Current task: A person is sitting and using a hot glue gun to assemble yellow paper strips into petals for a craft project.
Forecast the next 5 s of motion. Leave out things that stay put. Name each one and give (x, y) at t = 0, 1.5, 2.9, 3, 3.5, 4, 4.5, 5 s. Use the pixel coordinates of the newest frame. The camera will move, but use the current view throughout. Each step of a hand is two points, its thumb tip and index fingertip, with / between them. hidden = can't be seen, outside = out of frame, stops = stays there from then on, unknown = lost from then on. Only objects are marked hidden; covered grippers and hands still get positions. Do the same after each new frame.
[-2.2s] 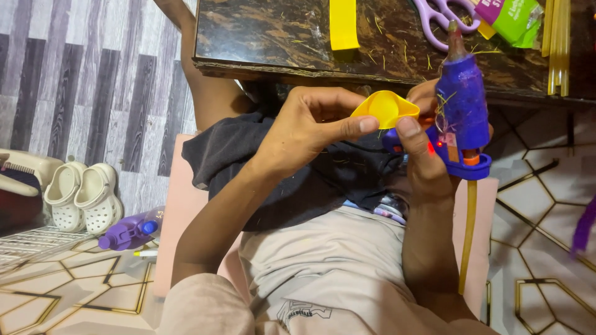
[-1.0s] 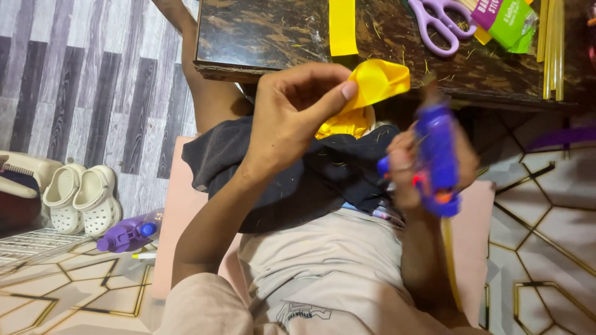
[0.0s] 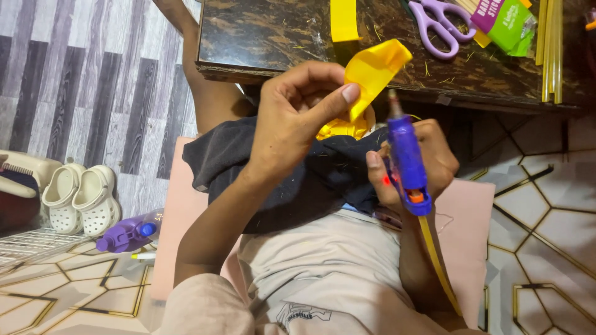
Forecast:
blue hot glue gun: (407, 156) (457, 115) (501, 139) (500, 139) (497, 145) (494, 142) (493, 141) (468, 115)
yellow ribbon petal: (374, 73) (401, 118) hidden hidden hidden hidden hidden hidden
yellow ribbon strip: hidden hidden hidden hidden hidden hidden (492, 5) (394, 102)
left hand: (357, 93)/(353, 83) (382, 135)/(382, 122) (366, 97)/(357, 115) (402, 79)/(381, 103) (484, 28)/(482, 30) (503, 29)/(501, 28) outside (364, 83)/(368, 78)
right hand: (371, 150)/(383, 157) (408, 138)/(404, 110) (474, 141)/(450, 154) (474, 141)/(451, 155) (468, 145)/(450, 160) (461, 146)/(446, 159) (459, 145)/(445, 157) (424, 125)/(423, 97)

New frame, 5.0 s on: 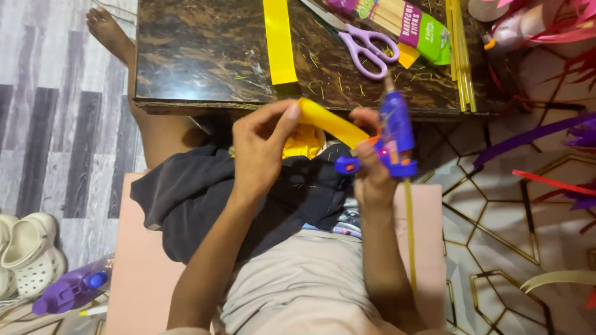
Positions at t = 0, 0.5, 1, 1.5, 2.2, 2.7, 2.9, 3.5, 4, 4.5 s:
blue hot glue gun: (396, 128) (377, 135) (345, 170) (346, 169) (395, 107) (380, 105) (379, 106) (376, 105) (371, 108) (380, 111)
yellow ribbon strip: (331, 122) (311, 146) (306, 90) (309, 106) (324, 134) (319, 140) (321, 144) (322, 147) (306, 145) (304, 145)
left hand: (300, 108)/(305, 102) (317, 149)/(313, 126) (298, 91)/(298, 83) (304, 109)/(305, 98) (319, 136)/(320, 125) (313, 142)/(316, 133) (313, 143)/(317, 135) (316, 145)/(320, 139) (316, 148)/(322, 140) (314, 149)/(321, 144)
right hand: (359, 141)/(358, 115) (337, 145)/(348, 137) (321, 168)/(331, 175) (322, 167)/(341, 184) (375, 127)/(364, 136) (364, 136)/(356, 135) (370, 138)/(359, 138) (366, 135)/(360, 138) (344, 156)/(356, 141) (335, 149)/(360, 141)

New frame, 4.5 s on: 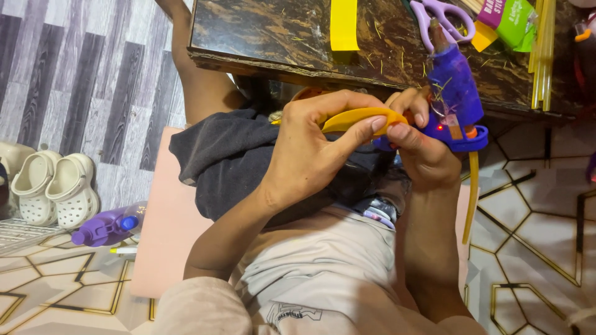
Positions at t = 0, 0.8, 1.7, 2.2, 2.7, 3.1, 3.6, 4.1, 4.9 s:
blue hot glue gun: (453, 91) (472, 99) (424, 168) (402, 159) (442, 129) (455, 113) (452, 118) (465, 116) (465, 148)
yellow ribbon strip: (363, 117) (355, 102) (338, 80) (342, 81) (345, 93) (358, 112) (359, 116) (370, 115) (363, 77)
left hand: (382, 120)/(388, 117) (386, 119)/(384, 102) (363, 80)/(356, 55) (371, 82)/(363, 59) (372, 97)/(366, 74) (393, 122)/(388, 99) (395, 124)/(389, 101) (279, 76)/(297, 94) (324, 73)/(328, 67)
right hand: (393, 126)/(421, 122) (403, 120)/(426, 124) (386, 156)/(392, 153) (370, 155)/(392, 173) (427, 132)/(418, 133) (416, 140)/(406, 127) (401, 122)/(404, 125) (416, 127)/(416, 122) (432, 142)/(422, 128)

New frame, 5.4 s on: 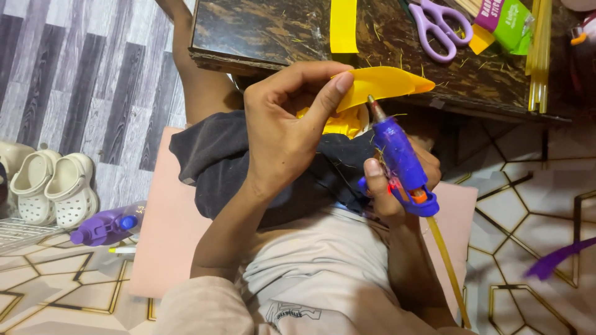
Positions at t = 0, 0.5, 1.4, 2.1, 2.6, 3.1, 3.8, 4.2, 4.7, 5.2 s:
blue hot glue gun: (400, 158) (399, 150) (463, 111) (464, 112) (470, 110) (448, 144) (397, 166) (397, 162) (442, 152) (496, 138)
yellow ribbon strip: (380, 85) (369, 78) (393, 112) (391, 113) (397, 112) (380, 78) (389, 74) (390, 75) (387, 70) (417, 98)
left hand: (346, 78)/(348, 73) (332, 74)/(334, 67) (372, 127)/(375, 110) (371, 114)/(376, 103) (370, 114)/(378, 104) (351, 82)/(353, 78) (361, 86)/(360, 77) (365, 87)/(366, 83) (361, 89)/(360, 83) (396, 122)/(391, 110)
right hand: (368, 160)/(383, 180) (371, 150)/(374, 156) (408, 117)/(408, 116) (408, 122)/(407, 119) (413, 119)/(410, 114) (410, 136)/(400, 137) (368, 161)/(387, 172) (370, 158)/(385, 172) (379, 144)/(400, 152) (404, 127)/(441, 138)

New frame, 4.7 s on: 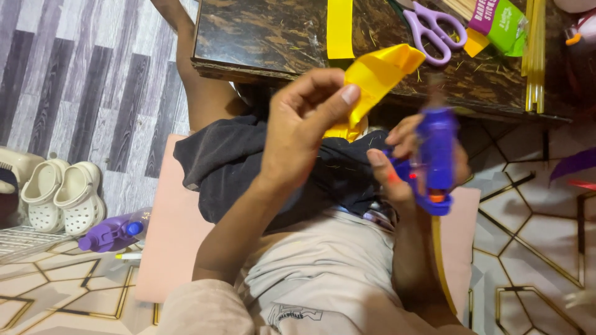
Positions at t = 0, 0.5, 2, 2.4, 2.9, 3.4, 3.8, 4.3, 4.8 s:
blue hot glue gun: (436, 154) (487, 139) (491, 114) (472, 116) (492, 136) (505, 146) (505, 145) (504, 129) (473, 106)
yellow ribbon strip: (378, 76) (409, 102) (424, 114) (410, 114) hidden hidden hidden hidden hidden
yellow ribbon strip: hidden hidden hidden hidden hidden hidden hidden (449, 68) (386, 115)
left hand: (353, 95)/(353, 89) (389, 125)/(384, 114) (352, 116)/(355, 124) (389, 143)/(386, 128) (321, 117)/(319, 122) (446, 87)/(441, 79) (491, 38)/(489, 36) (442, 65)/(438, 65) (356, 108)/(362, 113)
right hand: (374, 147)/(395, 155) (397, 130)/(434, 140) (405, 134)/(443, 137) (399, 139)/(432, 140) (447, 143)/(454, 146) (467, 149)/(460, 149) (466, 150)/(460, 152) (467, 123)/(467, 124) (422, 110)/(438, 101)

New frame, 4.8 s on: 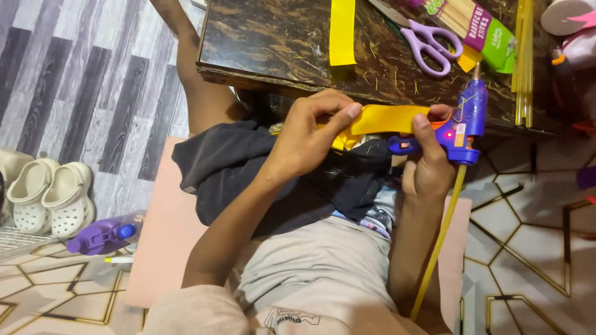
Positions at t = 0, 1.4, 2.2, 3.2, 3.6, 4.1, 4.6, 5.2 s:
blue hot glue gun: (469, 114) (389, 139) (421, 96) (444, 98) (437, 104) (420, 145) (390, 153) (392, 157)
yellow ribbon strip: (387, 119) (366, 81) (357, 111) (359, 116) (355, 116) (340, 91) stops
left hand: (359, 110)/(365, 116) (363, 71)/(364, 67) (370, 105)/(373, 102) (381, 124)/(378, 105) (374, 123)/(372, 104) (349, 95)/(348, 81) (356, 99)/(353, 81) (350, 92)/(350, 84)
right hand: (421, 116)/(436, 108) (370, 139)/(379, 157) (392, 116)/(389, 112) (404, 120)/(401, 116) (381, 123)/(400, 114) (379, 143)/(388, 140) (364, 152)/(377, 169) (367, 157)/(381, 175)

